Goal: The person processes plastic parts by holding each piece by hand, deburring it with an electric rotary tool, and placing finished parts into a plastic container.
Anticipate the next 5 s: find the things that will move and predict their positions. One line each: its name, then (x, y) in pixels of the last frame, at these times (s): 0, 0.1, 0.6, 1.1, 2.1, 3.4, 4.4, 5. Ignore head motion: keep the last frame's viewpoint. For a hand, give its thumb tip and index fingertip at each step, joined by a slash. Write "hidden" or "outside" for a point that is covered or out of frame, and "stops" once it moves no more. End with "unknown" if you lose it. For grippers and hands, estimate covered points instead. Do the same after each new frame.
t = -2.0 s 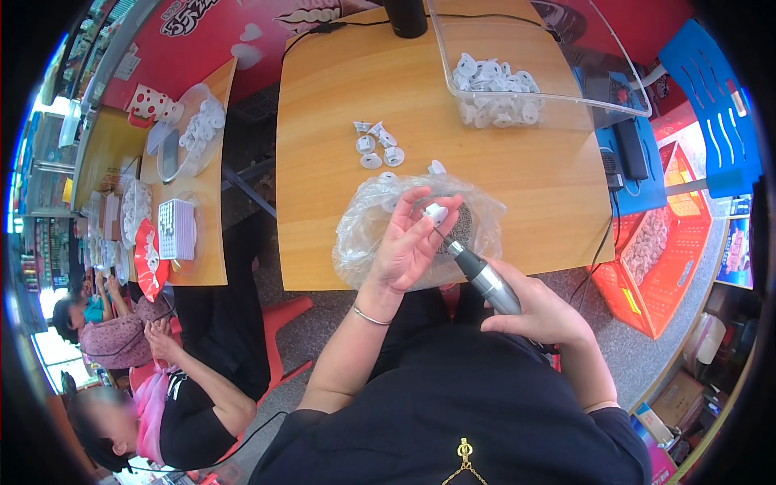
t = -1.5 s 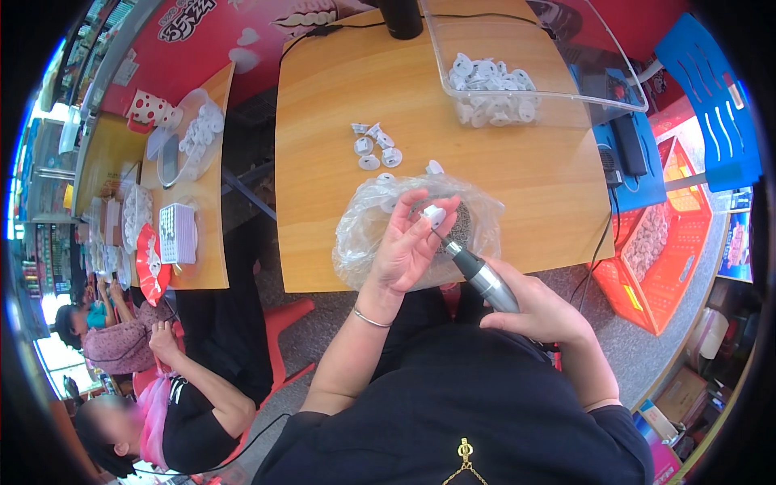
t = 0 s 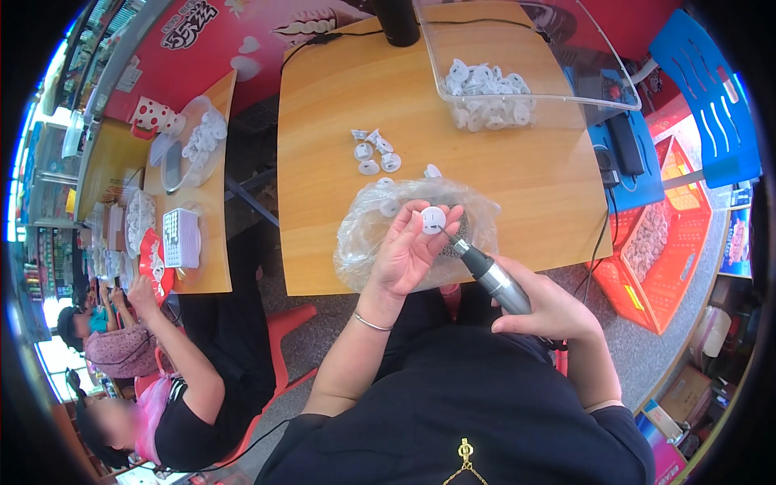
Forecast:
electric rotary tool: (492, 276) (495, 277) (545, 203) (546, 215) (552, 244) (552, 244) (552, 244) (543, 196)
left hand: (416, 211)/(427, 203) (417, 210)/(427, 203) (492, 85)/(487, 60) (441, 230)/(440, 219) (443, 278)/(444, 267) (436, 289)/(435, 273) unknown
right hand: (494, 328)/(488, 261) (499, 326)/(493, 258) (540, 242)/(554, 186) (541, 231)/(550, 190) (453, 384)/(448, 368) unknown

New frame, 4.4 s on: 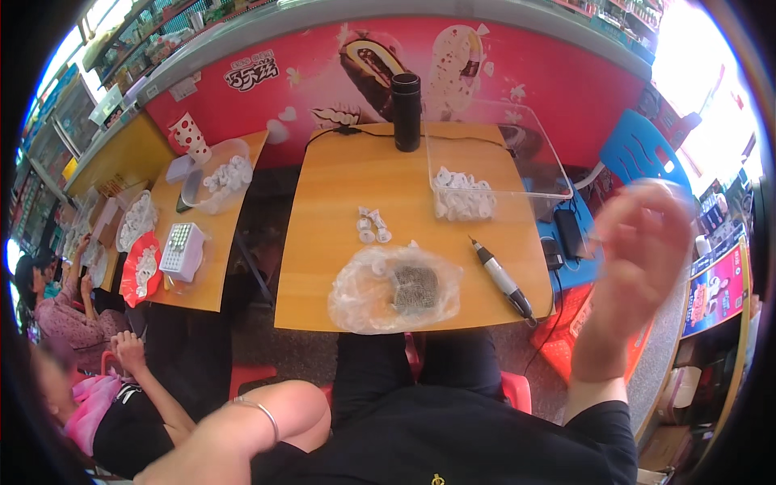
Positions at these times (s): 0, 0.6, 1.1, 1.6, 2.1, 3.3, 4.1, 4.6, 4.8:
electric rotary tool: (501, 278) (501, 271) (504, 285) (509, 295) (480, 307) (461, 322) (459, 321) (471, 317) (478, 313)
right hand: (623, 262)/(640, 190) (509, 288)/(520, 257) (509, 298)/(512, 282) (512, 310)/(507, 294) (485, 327)/(475, 302) (471, 342)/(466, 308) (468, 339)/(464, 305) (477, 337)/(472, 305) (482, 333)/(480, 301)

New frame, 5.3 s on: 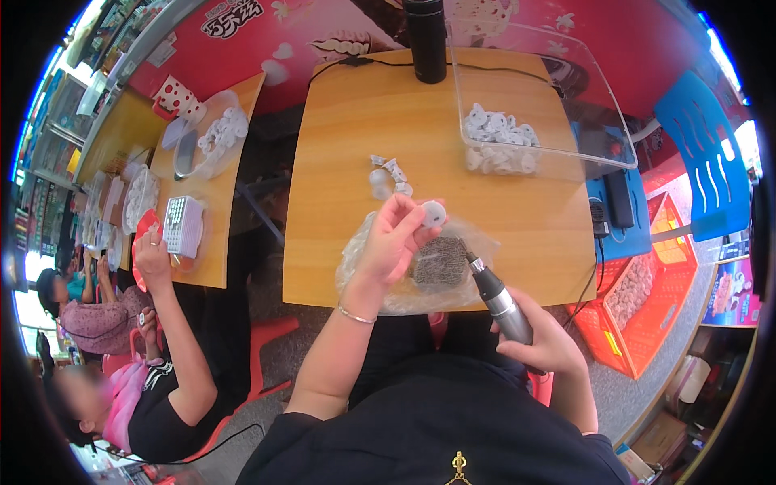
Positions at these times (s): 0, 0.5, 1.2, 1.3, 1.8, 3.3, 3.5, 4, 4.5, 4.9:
electric rotary tool: (501, 304) (480, 310) (482, 306) (483, 305) (485, 305) (494, 306) (509, 294) (509, 295) (502, 296) (501, 296)
white round plastic part: (433, 215) (420, 235) (430, 232) (432, 231) (437, 232) (437, 220) (494, 129) hidden hidden hidden
left hand: (422, 204)/(419, 207) (405, 237)/(409, 227) unknown
right hand: (504, 342)/(503, 285) (489, 355)/(482, 285) unknown

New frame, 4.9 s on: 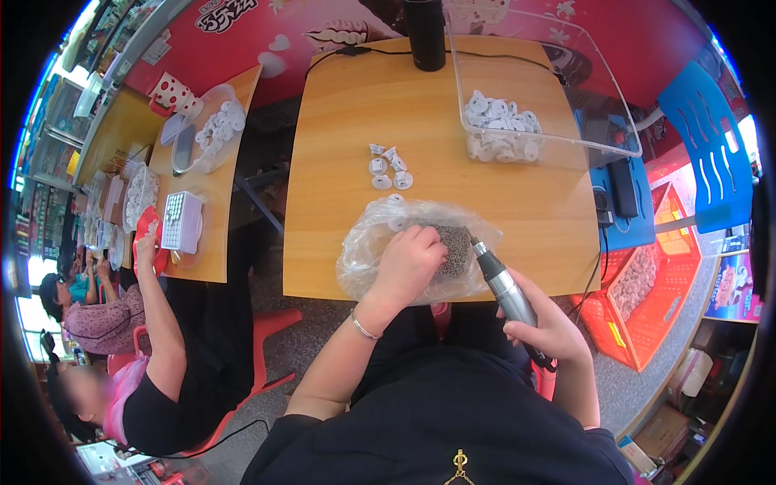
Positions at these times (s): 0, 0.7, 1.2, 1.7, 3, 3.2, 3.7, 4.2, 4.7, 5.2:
electric rotary tool: (504, 287) (500, 293) (490, 298) stops
white round plastic part: (396, 222) hidden hidden hidden (396, 217) (396, 218) (397, 210) (431, 231) (435, 233) (438, 233)
left hand: (444, 257)/(444, 252) (440, 244)/(440, 232) (435, 235)/(439, 223) (436, 235)/(442, 223) (400, 217)/(383, 213) (403, 220)/(389, 213) (399, 205)/(403, 191) (416, 220)/(431, 215) (423, 224)/(438, 218) unknown
right hand: (508, 326)/(507, 266) (504, 333)/(501, 272) (496, 342)/(493, 276) stops

